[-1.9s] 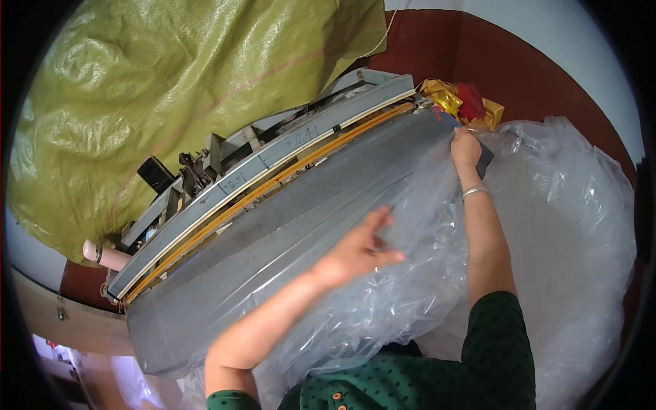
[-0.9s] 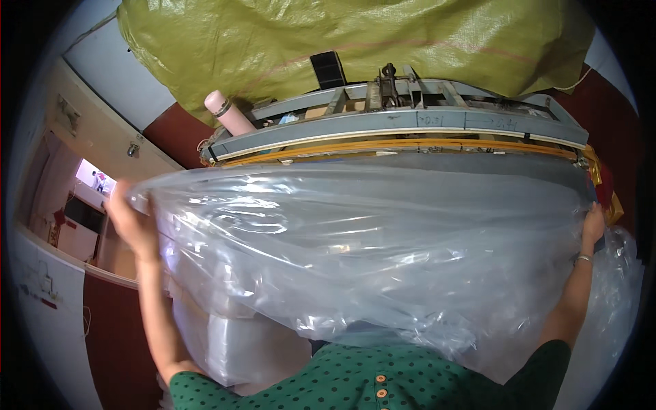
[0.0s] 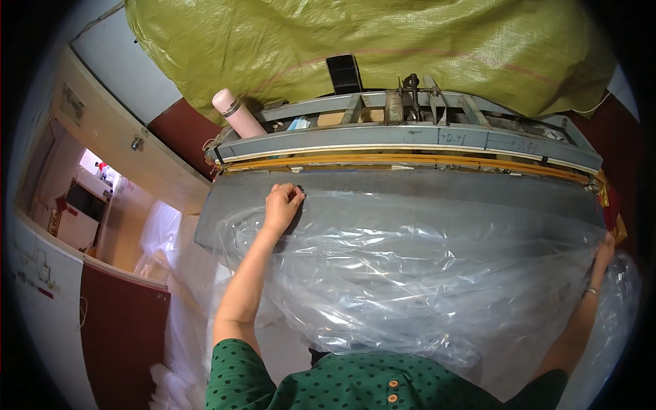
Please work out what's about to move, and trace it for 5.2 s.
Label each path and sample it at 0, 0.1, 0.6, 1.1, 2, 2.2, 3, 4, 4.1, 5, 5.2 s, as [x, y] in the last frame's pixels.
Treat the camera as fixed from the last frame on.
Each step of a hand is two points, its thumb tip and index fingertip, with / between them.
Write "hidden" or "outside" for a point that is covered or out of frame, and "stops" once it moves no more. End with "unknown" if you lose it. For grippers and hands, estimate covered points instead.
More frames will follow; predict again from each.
clear plastic sheet: [410, 272] [408, 272] [433, 262] [433, 247] [389, 249] [363, 257] [395, 261] [426, 276] [426, 287] [433, 281] [442, 268]
left hand: [300, 197]/[296, 195] [301, 197]/[297, 193] [262, 175]/[264, 181] [255, 163]/[256, 169] [237, 189]/[233, 188] [212, 204]/[209, 200] [296, 273]/[303, 273] [361, 254]/[353, 214] [369, 273]/[363, 229] [364, 173]/[358, 171] [305, 162]/[307, 166]
right hand: [606, 233]/[606, 231] [609, 236]/[608, 233] [600, 208]/[600, 209] [574, 174]/[574, 178] [503, 139]/[506, 133] [426, 178]/[432, 175] [526, 238]/[531, 242] [580, 296]/[584, 300] [581, 307]/[585, 312] [593, 303]/[592, 311] [595, 234]/[594, 239]

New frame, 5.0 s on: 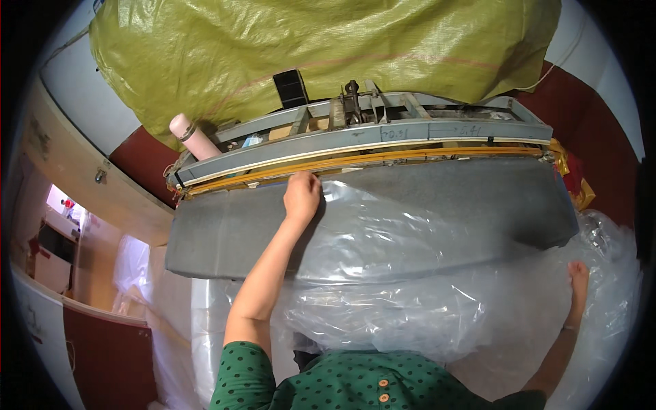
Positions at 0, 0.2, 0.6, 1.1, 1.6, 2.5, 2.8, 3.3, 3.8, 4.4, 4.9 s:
clear plastic sheet: [400, 272] [404, 258] [378, 243] [368, 245] [370, 263] [349, 285] [392, 277] [335, 256] [342, 266] [405, 279] [365, 258]
clear plastic sheet: hidden hidden hidden hidden hidden [206, 323] [206, 323] [206, 323] [206, 323] [206, 323] [199, 349]
left hand: [316, 180]/[311, 179] [261, 177]/[263, 181] [224, 185]/[226, 189] [218, 195]/[218, 195] [239, 227]/[236, 227] [308, 259]/[278, 222] [249, 317]/[250, 313] [210, 235]/[197, 220] [166, 236]/[161, 236] [403, 341]/[407, 333] [201, 301]/[201, 297]
right hand: [571, 264]/[572, 271] [558, 199]/[559, 204] [500, 145]/[502, 150] [508, 151]/[510, 152] [538, 230]/[542, 236] [364, 162]/[361, 163] [517, 131]/[511, 131] [546, 183]/[545, 186] [552, 191]/[555, 196] [544, 183]/[546, 188] [555, 156]/[559, 158]

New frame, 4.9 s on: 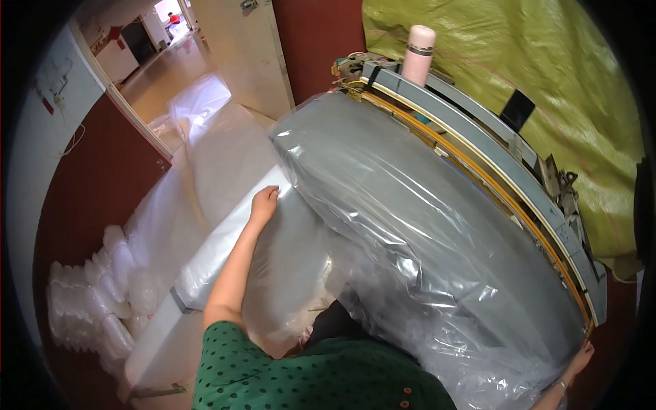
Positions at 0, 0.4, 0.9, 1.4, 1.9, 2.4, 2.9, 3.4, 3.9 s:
clear plastic sheet: [420, 272] [433, 276] [533, 380] stops
clear plastic sheet: [236, 236] [237, 237] [230, 248] [239, 279] [297, 284] [365, 249] [469, 318] [522, 342] [518, 347]
left hand: [276, 191]/[277, 187] [263, 204]/[265, 205] [242, 251]/[241, 249] [285, 321]/[278, 265] [197, 166]/[203, 151] [245, 307]/[253, 290] [487, 271]/[513, 238] [549, 270]/[538, 270] [533, 285]/[525, 279]
right hand: [589, 341]/[589, 345] [597, 299]/[599, 300] [437, 237]/[443, 225] [359, 318]/[362, 318] [455, 346]/[481, 257] [542, 328]/[534, 329] [474, 387]/[471, 389] [520, 357]/[525, 348] [556, 302]/[554, 302]

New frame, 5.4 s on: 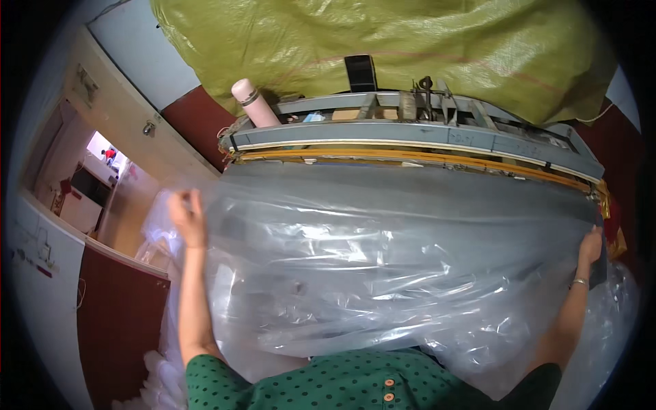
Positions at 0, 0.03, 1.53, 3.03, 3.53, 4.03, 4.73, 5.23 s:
clear plastic sheet: [364, 272] [363, 270] [431, 251] [383, 262] [411, 272] [414, 266] [417, 247] [416, 254]
left hand: [198, 195]/[189, 191] [214, 204]/[206, 197] [273, 156]/[273, 161] [267, 217]/[256, 195] [310, 228]/[297, 200] [291, 174]/[289, 176] [270, 156]/[268, 157] [271, 159]/[270, 160]
right hand: [595, 225]/[595, 231] [595, 226]/[595, 231] [577, 185]/[577, 189] [542, 225]/[547, 228] [583, 248]/[585, 255] [589, 237]/[588, 242] [569, 183]/[569, 187] [583, 193]/[587, 192]

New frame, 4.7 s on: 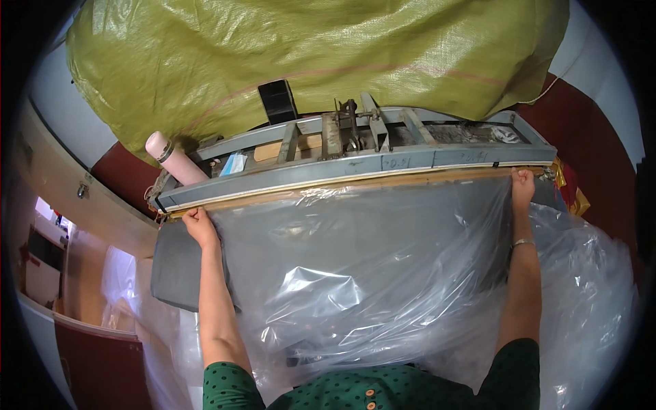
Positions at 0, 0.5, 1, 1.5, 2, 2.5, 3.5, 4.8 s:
clear plastic sheet: [369, 277] [370, 288] [390, 286] [334, 294] [315, 345] [321, 345] [368, 315] [357, 292]
left hand: [198, 210]/[198, 211] [199, 215]/[199, 216] [282, 364]/[276, 351] [145, 317]/[147, 314] [322, 231]/[283, 180] [279, 211]/[263, 217] [265, 386]/[267, 384] [156, 242]/[160, 239]
right hand: [517, 168]/[518, 171] [535, 177]/[539, 174] [573, 228]/[578, 226] [453, 169]/[442, 157] [347, 222]/[329, 177] [338, 212]/[310, 173] [581, 259]/[583, 255] [551, 206]/[554, 214]

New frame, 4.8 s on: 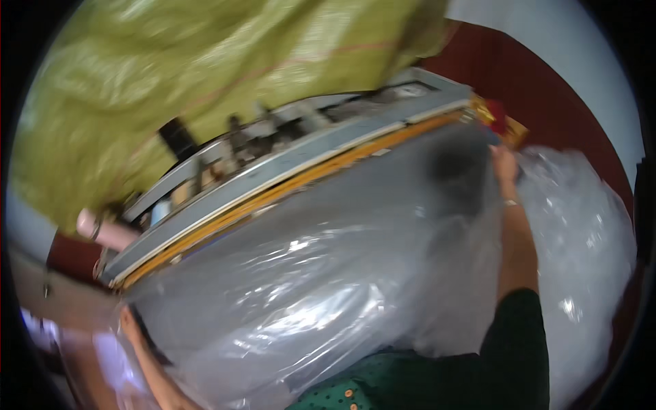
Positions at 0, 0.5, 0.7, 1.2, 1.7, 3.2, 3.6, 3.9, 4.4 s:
clear plastic sheet: [318, 292] [353, 283] [357, 284] [362, 294] [349, 302] [321, 306] [310, 301] [312, 312] [320, 306]
left hand: [128, 300]/[131, 296] [432, 332]/[436, 308] [427, 346]/[428, 336] [395, 349]/[392, 336] [357, 373]/[352, 354] [161, 348]/[163, 337] [127, 336]/[118, 315] [177, 346]/[168, 332] [200, 322]/[195, 318]

